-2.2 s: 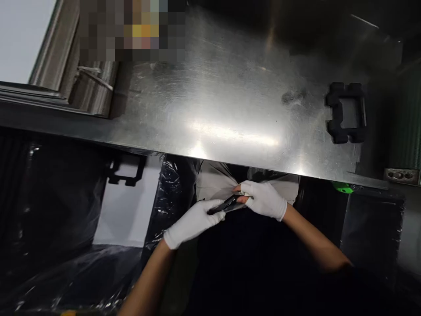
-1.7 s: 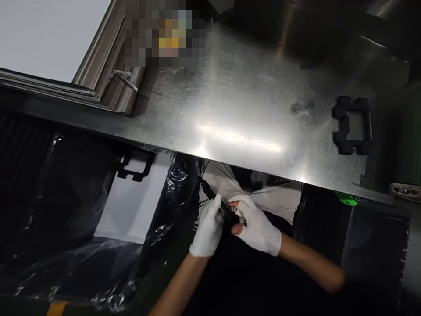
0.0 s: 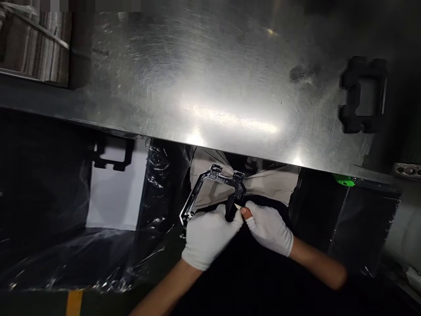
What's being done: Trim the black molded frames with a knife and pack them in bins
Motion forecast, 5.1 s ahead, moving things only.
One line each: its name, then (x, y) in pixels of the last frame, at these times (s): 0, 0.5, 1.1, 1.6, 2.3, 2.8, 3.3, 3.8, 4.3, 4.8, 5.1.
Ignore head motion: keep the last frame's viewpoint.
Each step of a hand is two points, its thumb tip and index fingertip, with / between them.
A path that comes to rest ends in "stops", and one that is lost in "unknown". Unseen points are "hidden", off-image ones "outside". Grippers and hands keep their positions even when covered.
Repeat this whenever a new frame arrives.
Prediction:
black molded frame: (212, 198) (220, 175) (242, 111) (239, 109) (154, 162) (183, 119) (170, 122) (168, 120) (130, 186) (164, 201) (181, 202)
white-handled trimming knife: (243, 211) (318, 157) (253, 139) (285, 118) stops
small white sponge block: hidden hidden hidden hidden outside outside outside outside outside outside (191, 170)
right hand: (243, 209)/(245, 215) (310, 155)/(299, 160) (249, 138)/(248, 136) (282, 112)/(277, 112) (255, 141)/(243, 148) (259, 113)/(251, 107) (235, 125)/(232, 128) (229, 128)/(224, 130) outside/(199, 7) outside (183, 181)/(154, 159)

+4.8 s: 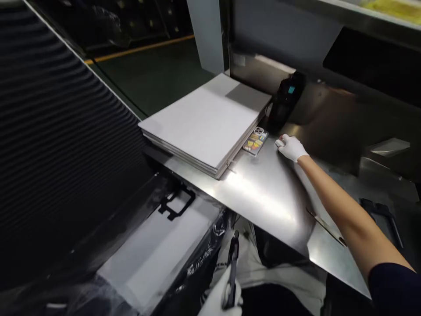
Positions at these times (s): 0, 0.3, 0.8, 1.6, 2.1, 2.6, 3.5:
black molded frame: (232, 268) (245, 274) (260, 291) (272, 291) (271, 272) (268, 289) (268, 264)
small white sponge block: (280, 142) (265, 246) (274, 266) (282, 265) (323, 230) (277, 266) (263, 303)
left hand: (248, 307)/(248, 282) (246, 312)/(252, 283) outside/(257, 310) outside/(267, 308) outside/(268, 283) outside/(262, 300) (262, 312)/(268, 287)
right hand: (281, 148)/(280, 141) (269, 254)/(261, 234) (278, 283)/(270, 262) (289, 283)/(281, 264) (319, 247)/(318, 231) (286, 278)/(281, 258) (271, 310)/(263, 287)

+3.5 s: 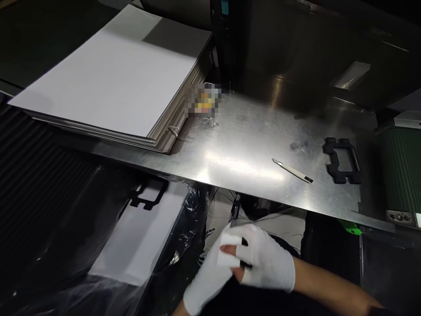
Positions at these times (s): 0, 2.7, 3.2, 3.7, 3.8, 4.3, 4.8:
black molded frame: (234, 219) (178, 197) stops
black molded frame: (342, 161) (342, 161) (332, 154) (244, 223) (222, 240) (234, 226) (242, 228)
white-handled trimming knife: (293, 171) (293, 171) (293, 171) (285, 169) (288, 174) (290, 211) (249, 244)
small white sponge block: (230, 251) (192, 123) stops
right hand: (237, 254)/(224, 240) (284, 158)/(284, 148) (313, 174)/(318, 173) (286, 170)/(285, 167) (289, 174)/(287, 172) (283, 212)/(280, 219) (245, 243)/(248, 251)

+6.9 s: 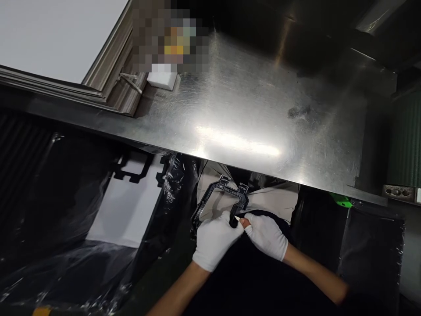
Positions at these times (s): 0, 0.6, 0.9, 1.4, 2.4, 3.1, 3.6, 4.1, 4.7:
black molded frame: (218, 207) (227, 205) (238, 208) (237, 209) hidden (223, 199) (225, 197) (222, 192) (228, 203)
white-handled trimming knife: (243, 221) (255, 217) (244, 223) (244, 222) (282, 139) stops
left hand: (238, 217)/(227, 223) (241, 218)/(237, 223) (246, 227)/(241, 227) (245, 224)/(241, 226) unknown
right hand: (242, 218)/(245, 227) (248, 212)/(252, 226) (240, 221)/(244, 228) (241, 220)/(245, 227) (243, 203)/(241, 209) (245, 210)/(245, 215) (251, 203)/(247, 206) (261, 204)/(262, 211) (234, 207)/(225, 212)

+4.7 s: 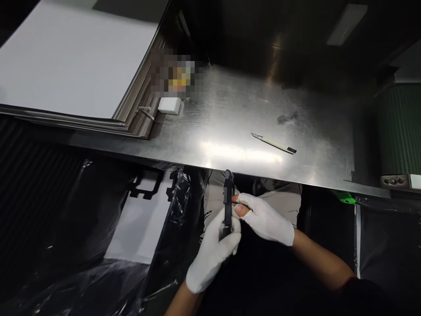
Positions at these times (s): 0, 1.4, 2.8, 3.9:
black molded frame: (228, 204) (212, 198) (230, 143) (231, 143)
white-handled trimming knife: (274, 143) (274, 143) (245, 168) (251, 155)
left hand: (242, 231)/(234, 236) (175, 220)/(190, 210) (228, 150)/(231, 155) (231, 153)/(233, 158)
right hand: (233, 206)/(226, 212) (255, 182)/(248, 189) (242, 169)/(239, 156) (251, 155)/(249, 150)

